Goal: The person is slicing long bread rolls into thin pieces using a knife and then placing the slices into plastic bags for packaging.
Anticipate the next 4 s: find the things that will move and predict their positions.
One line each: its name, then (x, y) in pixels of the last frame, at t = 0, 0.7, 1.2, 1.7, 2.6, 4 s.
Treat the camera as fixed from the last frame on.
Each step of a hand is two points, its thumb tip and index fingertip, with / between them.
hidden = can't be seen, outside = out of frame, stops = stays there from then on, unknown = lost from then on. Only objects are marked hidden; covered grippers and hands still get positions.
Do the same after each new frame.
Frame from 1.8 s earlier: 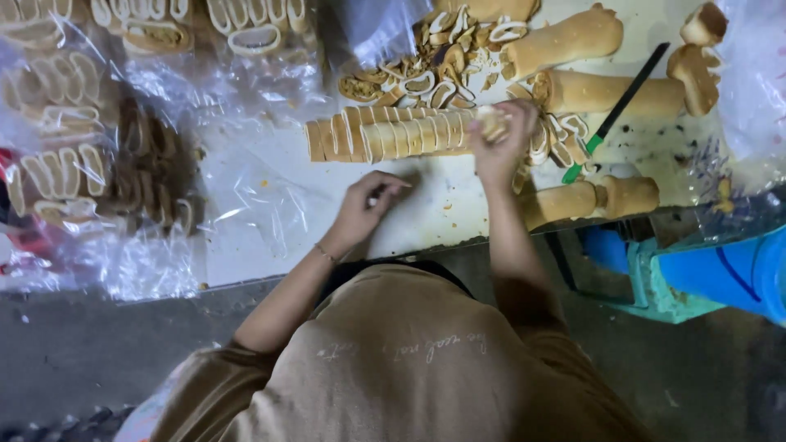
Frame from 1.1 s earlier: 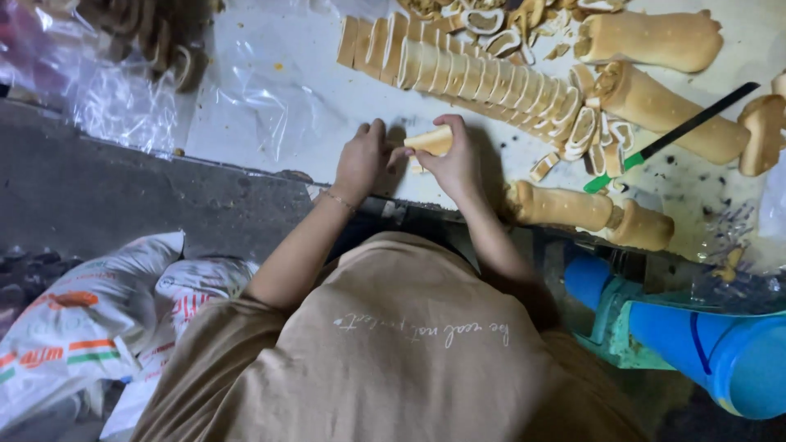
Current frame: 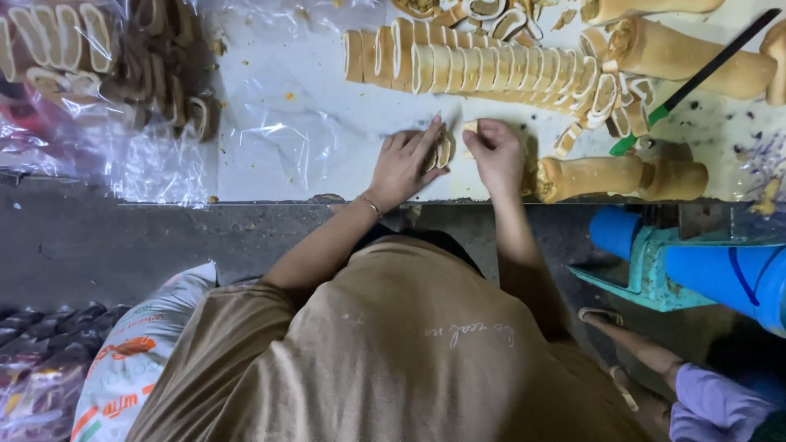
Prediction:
bunch of bread slices: (450, 145) (414, 160) (300, 150) (257, 97) (275, 133) (41, 24)
clear plastic bag: (282, 138) (297, 140) (287, 144) (254, 113) (271, 126) (44, 45)
left hand: (445, 172)/(436, 123) (323, 189)/(325, 179) (290, 172)/(278, 161) (249, 164)/(245, 169) (243, 128)/(266, 105) (61, 127)/(53, 80)
right hand: (460, 139)/(473, 127) (401, 182)/(404, 145) (313, 171)/(287, 141) (280, 119)/(270, 106) (396, 84)/(402, 55) outside

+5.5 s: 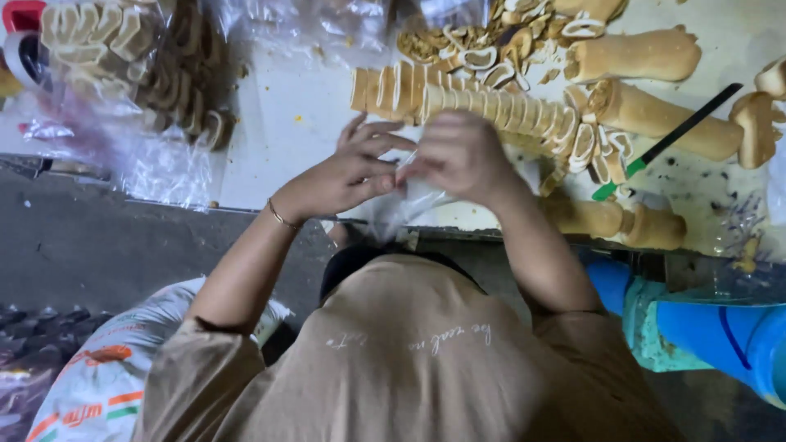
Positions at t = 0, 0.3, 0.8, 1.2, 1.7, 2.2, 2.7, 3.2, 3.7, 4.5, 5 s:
clear plastic bag: (403, 203) (356, 185) (281, 98) (295, 129) (295, 129) (295, 129) (295, 129) (298, 114) (279, 124) (265, 135) (225, 151)
bunch of bread slices: hidden (444, 101) (446, 88) (466, 85) (428, 167) (433, 162) (417, 164) (318, 194) (286, 141) (258, 142) (212, 155)
single bread slice: hidden hidden hidden hidden hidden hidden hidden hidden hidden (397, 95) (259, 141)
left hand: (395, 187)/(386, 180) (335, 162)/(359, 158) (301, 122)/(301, 127) (404, 156)/(415, 153) (428, 203)/(409, 148) (432, 178)/(420, 138) (374, 205)/(373, 180) (307, 156)/(316, 138) (282, 158)/(272, 154) (228, 117)/(255, 90) (201, 118)/(224, 120)
right hand: (402, 160)/(443, 165) (359, 163)/(384, 162) (443, 132)/(395, 105) (468, 130)/(447, 69) (422, 180)/(428, 169) (428, 170)/(435, 164) (398, 182)/(428, 142) (337, 223)/(318, 179) (291, 154)/(285, 132) (385, 91)/(392, 78) (253, 151)/(258, 126)

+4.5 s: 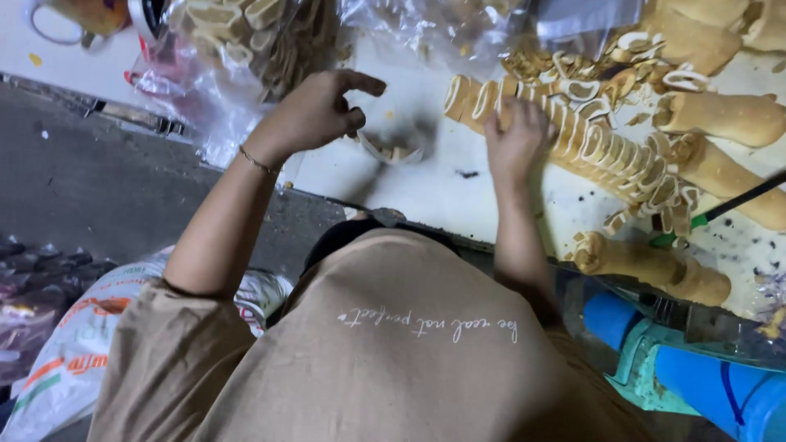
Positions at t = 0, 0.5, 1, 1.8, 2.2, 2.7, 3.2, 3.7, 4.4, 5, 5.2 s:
clear plastic bag: (391, 141) (353, 152) outside outside hidden hidden hidden hidden hidden hidden hidden
bunch of bread slices: (393, 151) (346, 157) outside outside hidden hidden hidden hidden hidden hidden hidden
single bread slice: (505, 117) (375, 143) hidden hidden hidden hidden hidden hidden hidden hidden hidden
clear plastic bag: hidden hidden hidden (612, 33) (537, 164) (485, 230) (370, 106) (360, 153) stops
bunch of bread slices: hidden hidden hidden hidden hidden hidden (552, 122) (511, 175) (495, 192) (492, 200) (483, 191)
left hand: (354, 115)/(382, 92) (329, 112)/(349, 117) outside (448, 124)/(472, 98) (529, 181)/(529, 169) (517, 208)/(510, 217) (402, 123)/(409, 119) (496, 191)/(490, 167) (490, 217)/(484, 168) (452, 216)/(448, 202) (456, 213)/(458, 212)
right hand: (493, 110)/(505, 99) (365, 152)/(377, 128) (449, 120)/(448, 110) (665, 24)/(671, 22) (613, 168)/(620, 165) (546, 202)/(545, 202) (531, 139)/(513, 123) (499, 194)/(546, 174) (495, 202)/(513, 192) (485, 212)/(515, 174) (451, 229)/(479, 168)

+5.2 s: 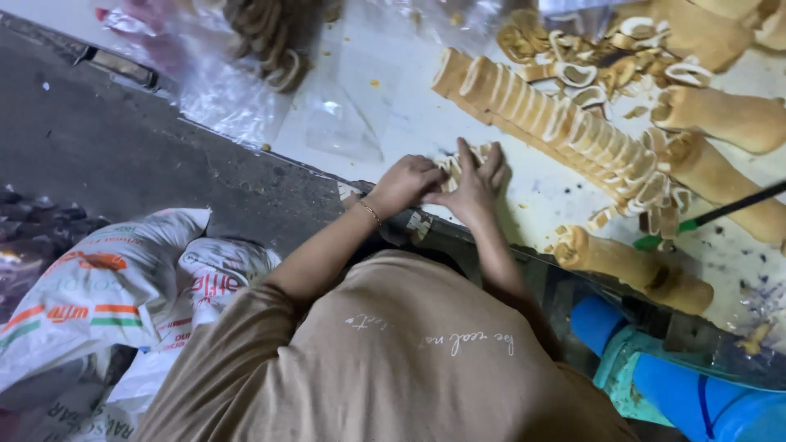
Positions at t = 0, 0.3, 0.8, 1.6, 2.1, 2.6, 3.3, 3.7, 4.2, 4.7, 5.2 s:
clear plastic bag: (340, 117) (340, 121) (362, 94) (353, 98) (347, 101) (340, 119) (330, 118) (368, 59) (373, 83) (378, 104) (382, 121)
bunch of bread slices: (462, 166) (445, 172) (359, 118) (358, 73) (346, 81) (337, 132) (314, 126) (352, 63) (365, 90) (375, 112) (384, 130)
single bread slice: hidden hidden hidden hidden (443, 72) (441, 70) (319, 104) hidden hidden hidden hidden
left hand: (433, 187)/(434, 185) (337, 143)/(341, 138) (344, 123)/(341, 114) (332, 143)/(323, 151) (340, 159)/(331, 178) (303, 81)/(337, 73) (285, 94)/(311, 88) (355, 34)/(352, 20) unknown
right hand: (424, 201)/(459, 141) (431, 199)/(437, 158) (348, 152)/(355, 111) (374, 129)/(366, 87) (361, 104)/(377, 96) (424, 47)/(442, 47) (323, 117)/(331, 101) (381, 48)/(376, 38) (450, 177)/(449, 169) (450, 107)/(476, 76) (391, 145)/(401, 97)

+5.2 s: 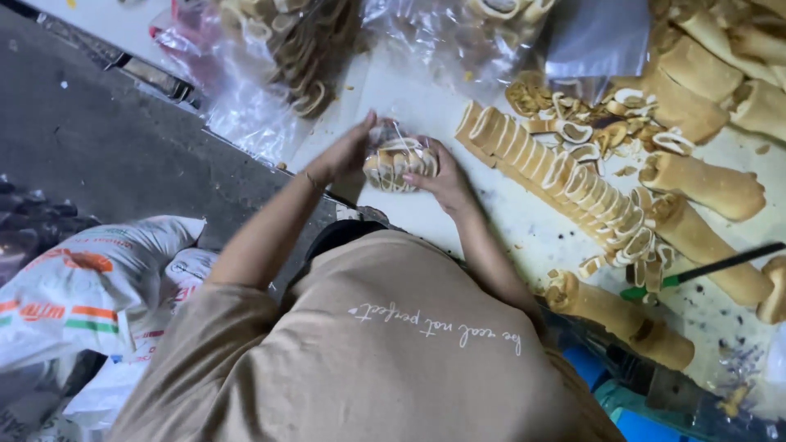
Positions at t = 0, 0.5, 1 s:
bunch of bread slices: (400, 166) (408, 168) (388, 150)
left hand: (383, 116)/(399, 120) (397, 182)/(390, 110) (373, 127)/(368, 112)
right hand: (405, 179)/(419, 137) (409, 176)/(417, 151) (412, 136)/(415, 140)

